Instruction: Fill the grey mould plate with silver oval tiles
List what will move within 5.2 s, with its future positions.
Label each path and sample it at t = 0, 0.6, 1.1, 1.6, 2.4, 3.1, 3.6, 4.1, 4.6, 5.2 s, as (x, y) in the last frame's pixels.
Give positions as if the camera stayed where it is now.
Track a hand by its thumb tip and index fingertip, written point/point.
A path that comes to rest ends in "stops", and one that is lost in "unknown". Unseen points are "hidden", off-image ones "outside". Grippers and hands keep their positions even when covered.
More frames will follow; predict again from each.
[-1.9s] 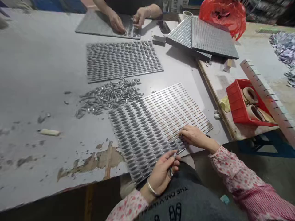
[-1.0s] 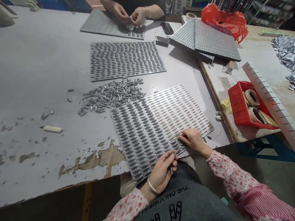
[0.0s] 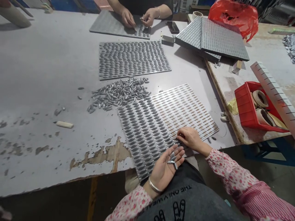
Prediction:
handful of silver oval tiles: (173, 162) (173, 163) (173, 159) (169, 159) (171, 155) (171, 155) (169, 154) (171, 151) (173, 150) (167, 149)
left hand: (170, 149)/(177, 146) (174, 152)/(178, 149) (174, 148)/(179, 145) (171, 147)/(175, 141) (172, 150)/(172, 149) (172, 150)/(171, 149) (167, 146)/(169, 143) (170, 148)/(172, 146) (172, 147)/(173, 146) (165, 144)/(168, 138)
right hand: (177, 137)/(179, 137) (183, 138)/(182, 139) (184, 133)/(186, 133) (176, 149)/(176, 148) (178, 133)/(178, 134) (174, 133)/(176, 134) (183, 130)/(183, 131) (180, 132)/(179, 132) (180, 131)/(181, 131) (170, 149)/(170, 148)

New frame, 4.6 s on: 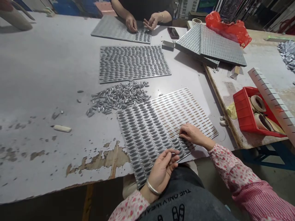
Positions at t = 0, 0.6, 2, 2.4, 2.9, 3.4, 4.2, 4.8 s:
handful of silver oval tiles: (173, 155) (167, 155) hidden hidden hidden hidden hidden hidden
handful of silver oval tiles: hidden hidden hidden hidden hidden (147, 118) (173, 156) (171, 158)
left hand: (172, 152)/(173, 151) (165, 149)/(168, 143) (128, 109)/(126, 104) (144, 93)/(141, 90) unknown
right hand: (180, 135)/(181, 135) (170, 154)/(170, 153) (180, 126)/(179, 125) (180, 127)/(179, 126) (182, 127)/(180, 126) (184, 125)/(182, 124) (186, 135)/(184, 133) (181, 134)/(181, 134)

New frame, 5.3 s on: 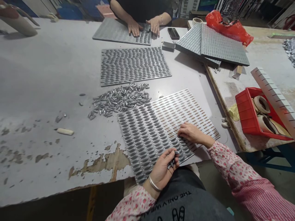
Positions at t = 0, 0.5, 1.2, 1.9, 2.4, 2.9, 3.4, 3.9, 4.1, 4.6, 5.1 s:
handful of silver oval tiles: (172, 162) (170, 159) (168, 159) (169, 160) (169, 160) (168, 158) (168, 159) (166, 160) (165, 161) (162, 156) (156, 152)
left hand: (175, 152)/(174, 151) (171, 149)/(170, 147) (169, 150)/(170, 148) (171, 151)/(172, 150) (171, 150)/(173, 149) (169, 148)/(169, 147) (171, 148)/(169, 148) (168, 149)/(168, 147) (166, 150)/(168, 147) (165, 147)/(162, 146) (157, 142)/(160, 140)
right hand: (179, 134)/(179, 136) (176, 145)/(175, 144) (173, 135)/(175, 135) (183, 129)/(183, 129) (177, 133)/(178, 134) (174, 141)/(175, 141) (171, 147)/(172, 145) (170, 133)/(169, 134) (169, 133)/(170, 134) (166, 144)/(167, 145) (180, 128)/(177, 127)

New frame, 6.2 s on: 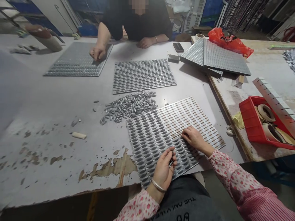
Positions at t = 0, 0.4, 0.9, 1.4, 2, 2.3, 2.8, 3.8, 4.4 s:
left hand: (173, 150)/(173, 150) (172, 149)/(171, 148) (166, 151)/(168, 149) (170, 155)/(170, 151) (171, 150)/(171, 151) (171, 152)/(174, 149) (172, 152)/(173, 150) (169, 153)/(171, 149) (169, 149)/(169, 150)
right hand: (182, 135)/(183, 136) (177, 144)/(178, 144) (178, 137)/(178, 136) (176, 136)/(176, 136) (175, 148)/(174, 146) (183, 133)/(181, 133) (180, 134)/(181, 135) (173, 133)/(173, 135) (171, 149)/(172, 150)

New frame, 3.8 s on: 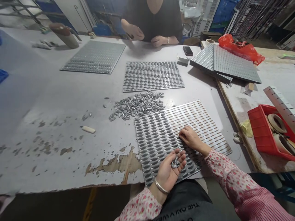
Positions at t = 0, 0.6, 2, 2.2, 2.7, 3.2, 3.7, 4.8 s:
handful of silver oval tiles: (176, 162) (176, 161) (177, 161) (176, 157) (174, 157) (173, 160) (177, 158) (174, 153)
left hand: (176, 155)/(178, 151) (177, 151)/(177, 151) (178, 150)/(179, 150) (177, 154)/(178, 149) (173, 149)/(176, 145) (174, 152)/(176, 149) (176, 153)/(178, 150) (173, 150)/(175, 148)
right hand: (180, 135)/(180, 137) (180, 151)/(180, 152) (181, 147)/(182, 148) (180, 134)/(181, 136) (178, 138)/(178, 138) (188, 130)/(189, 131) (185, 132)/(185, 132) (179, 130)/(177, 131)

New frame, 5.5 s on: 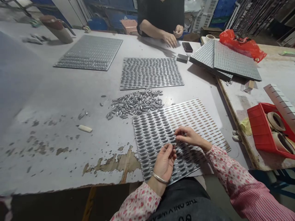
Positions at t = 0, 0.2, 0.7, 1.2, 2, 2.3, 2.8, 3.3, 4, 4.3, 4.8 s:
few silver oval tiles: hidden hidden hidden hidden hidden hidden hidden hidden hidden (112, 133) (109, 119)
left hand: (173, 145)/(170, 146) (174, 143)/(171, 142) (176, 132)/(177, 132) (176, 129)/(174, 129) (164, 125)/(164, 127) (176, 130)/(177, 130) (188, 135)/(190, 140) (186, 136)/(188, 139) unknown
right hand: (176, 136)/(176, 136) (178, 139)/(177, 138) (183, 127)/(181, 127) (182, 126)/(182, 126) (186, 128)/(186, 128) (182, 130)/(184, 129) (192, 129)/(193, 129) (192, 131)/(193, 132) (154, 103)/(153, 101) (144, 97)/(144, 96) (113, 113)/(114, 114)

